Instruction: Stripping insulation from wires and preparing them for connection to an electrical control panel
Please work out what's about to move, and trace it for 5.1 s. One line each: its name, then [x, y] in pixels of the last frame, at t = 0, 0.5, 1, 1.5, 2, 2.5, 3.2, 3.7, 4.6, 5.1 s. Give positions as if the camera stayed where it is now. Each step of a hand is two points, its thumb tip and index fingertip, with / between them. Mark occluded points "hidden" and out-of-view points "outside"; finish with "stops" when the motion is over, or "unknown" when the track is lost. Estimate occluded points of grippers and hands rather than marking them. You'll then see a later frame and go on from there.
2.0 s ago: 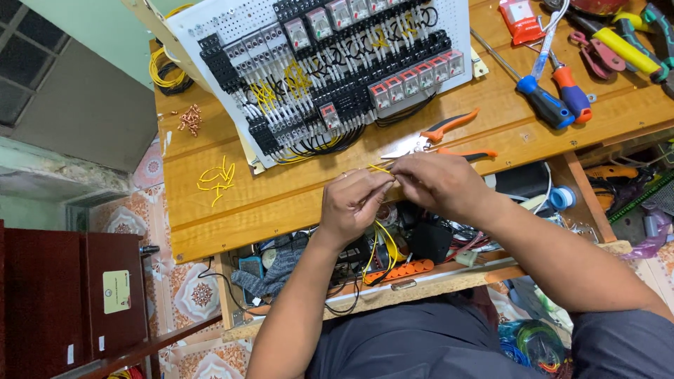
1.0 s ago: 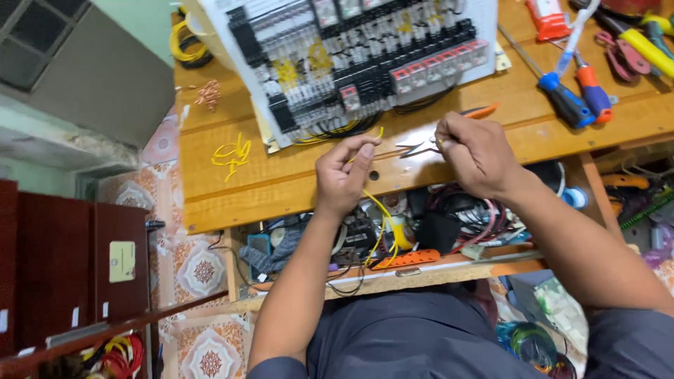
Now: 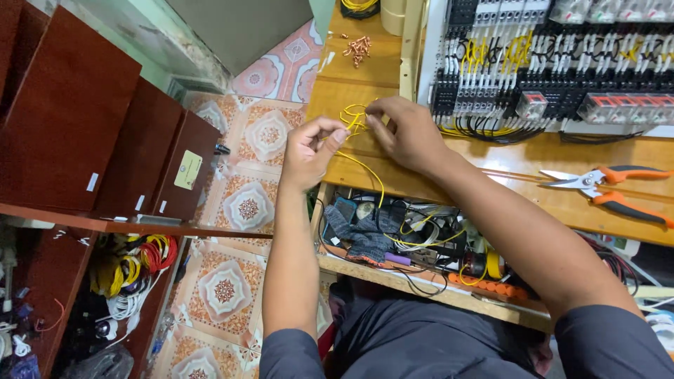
long yellow wire: [358, 162] [367, 160] [375, 160] [370, 161] [375, 160] [366, 159] [372, 158] [370, 160] [369, 162] [359, 153]
left hand: [346, 130]/[348, 128] [359, 128]/[359, 125] [357, 125]/[359, 123] [362, 130]/[364, 130] [362, 128]/[365, 128] [339, 121]/[345, 116] [361, 132]/[364, 129] [358, 126]/[361, 129] [358, 131]/[360, 134] [326, 117]/[326, 114]
right hand: [371, 119]/[365, 112] [371, 134]/[372, 128] [367, 137]/[371, 133] [367, 137]/[360, 105] [369, 132]/[361, 101] [372, 129]/[366, 104] [368, 137]/[371, 144] [365, 137]/[371, 145] [373, 151]/[379, 156] [379, 152]/[386, 154]

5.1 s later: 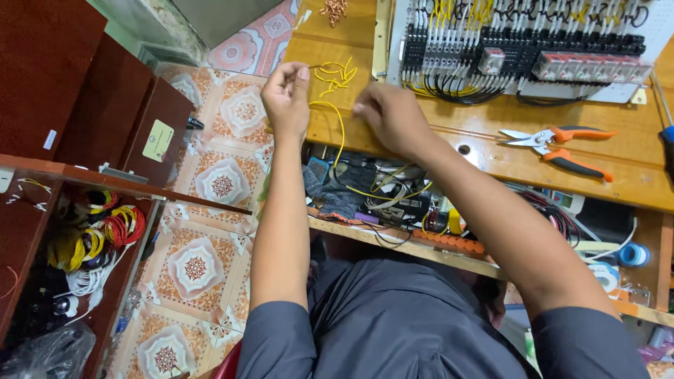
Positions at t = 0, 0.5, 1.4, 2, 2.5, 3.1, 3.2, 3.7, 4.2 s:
long yellow wire: [336, 109] [356, 116] [473, 157] [459, 143] [459, 137] [455, 133] [455, 133] [452, 130] [448, 126]
left hand: [304, 70]/[304, 67] [332, 78]/[334, 81] [498, 118]/[508, 118] [439, 97]/[443, 103] [440, 96]/[445, 101] [441, 94]/[447, 98] [443, 95]/[447, 99] [438, 89]/[444, 93] [433, 85]/[441, 87]
right hand: [355, 107]/[362, 110] [348, 96]/[348, 60] [587, 117]/[592, 114] [472, 139]/[485, 117] [502, 138]/[514, 116] [498, 135]/[505, 133] [499, 134]/[506, 130] [472, 123]/[478, 121] [483, 144]/[471, 127]

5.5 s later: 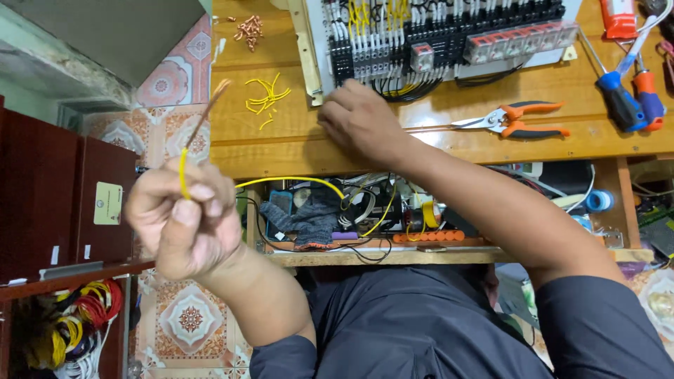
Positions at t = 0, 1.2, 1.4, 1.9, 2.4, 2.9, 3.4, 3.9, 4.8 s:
long yellow wire: [269, 179] [302, 198] [303, 198] [301, 194] [288, 194] [255, 203] [236, 198] [249, 190] [454, 141]
left hand: [192, 208]/[193, 195] [238, 233]/[240, 223] [243, 235]/[244, 225] [248, 226]/[251, 218] [240, 226]/[241, 216] [211, 234]/[219, 227] [192, 229]/[200, 219] [211, 217]/[216, 207] [448, 153]/[445, 147]
right hand: [315, 122]/[326, 117] [495, 144]/[500, 129] [471, 163]/[493, 130] [461, 147]/[494, 97] [411, 183]/[435, 131] [293, 199]/[296, 145] [298, 142]/[286, 128] [267, 173]/[259, 147] [551, 133]/[566, 77]

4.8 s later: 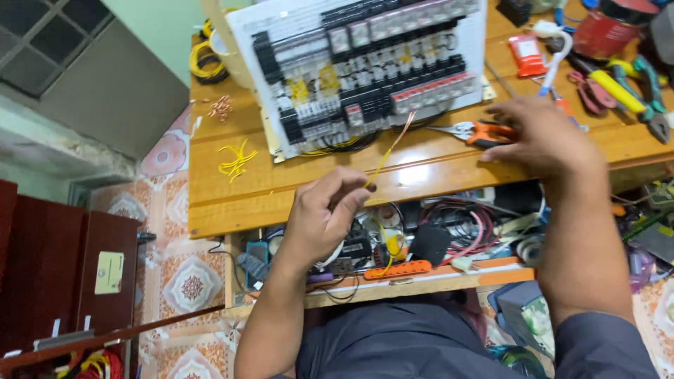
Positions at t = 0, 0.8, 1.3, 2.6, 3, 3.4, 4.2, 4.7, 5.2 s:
long yellow wire: [372, 181] [375, 170] [381, 165] [388, 197] [385, 207] [379, 210] [386, 197] [396, 190] [387, 214]
orange and black handled snips: [476, 134] [416, 154] [412, 170] [409, 172] [401, 185] [401, 185] [403, 177] [408, 172] [401, 184]
left hand: [368, 191]/[367, 186] [348, 150]/[355, 147] [375, 168]/[378, 167] [382, 168]/[382, 171] [390, 177]/[366, 189] [385, 176]/[361, 190] [370, 167]/[375, 170] [381, 166]/[385, 173] [394, 180]/[367, 198]
right hand: [486, 161]/[487, 113] [404, 173]/[403, 153] [410, 180]/[393, 146] [408, 179]/[398, 150] [401, 193]/[389, 169] [390, 194]/[381, 168] [397, 191]/[383, 153] [410, 186]/[392, 152] [395, 198]/[380, 163]

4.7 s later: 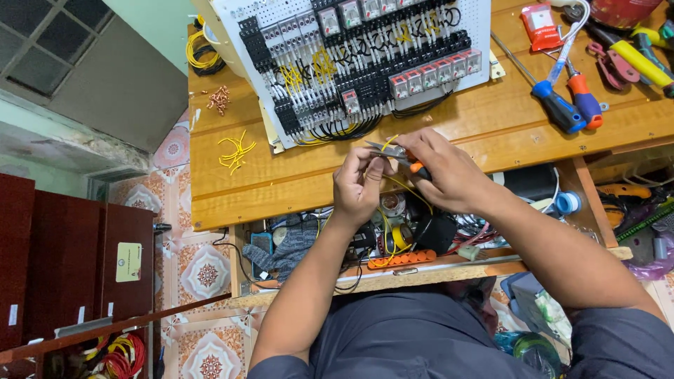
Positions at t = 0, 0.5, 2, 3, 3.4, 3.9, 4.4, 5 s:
long yellow wire: [396, 181] [388, 205] [400, 180] [392, 205] [394, 202] [392, 182] [400, 201] [396, 186]
orange and black handled snips: [411, 161] [404, 174] [413, 163] [403, 173] [406, 160] [410, 159] [411, 164] [438, 138]
left hand: [380, 156]/[385, 164] [395, 170]/[367, 189] [389, 160]/[390, 164] [400, 172]/[370, 188] [404, 165]/[374, 185] [377, 147]/[388, 152] [412, 171]/[381, 175] [365, 148]/[379, 154]
right hand: [413, 175]/[393, 141] [396, 189]/[381, 153] [415, 171]/[400, 145] [392, 187]/[385, 155] [403, 181]/[390, 140] [403, 173]/[389, 136] [404, 177]/[388, 143] [433, 148]/[421, 107]

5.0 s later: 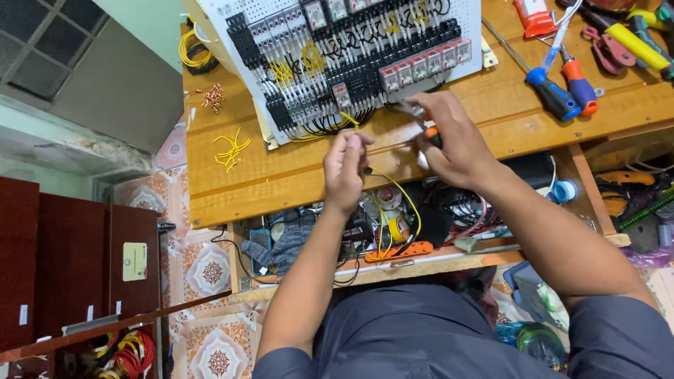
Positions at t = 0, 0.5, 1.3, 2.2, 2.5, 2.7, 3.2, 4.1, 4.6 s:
long yellow wire: [388, 177] [383, 176] [382, 192] [379, 189] [378, 194] [377, 194] [383, 181] [304, 197] [236, 212]
orange and black handled snips: [428, 127] [408, 146] [400, 162] [396, 160] [396, 159] [397, 157] [401, 144] [337, 146] [235, 154]
short yellow insulation piece: hidden hidden hidden [393, 126] [399, 127] [401, 126] [375, 118] [300, 124] [212, 153]
left hand: [355, 140]/[370, 145] [363, 141]/[372, 146] [388, 156]/[360, 178] [385, 153]/[351, 176] [388, 155]/[348, 176] [389, 155]/[350, 177] [364, 144]/[372, 138] [261, 179]/[258, 192] [132, 219]/[159, 224]
right hand: [423, 138]/[409, 96] [412, 160]/[390, 123] [390, 172]/[375, 139] [384, 180]/[377, 145] [381, 180]/[379, 143] [381, 176]/[380, 142] [401, 156]/[385, 117] [351, 164]/[326, 132] [249, 174]/[243, 155]

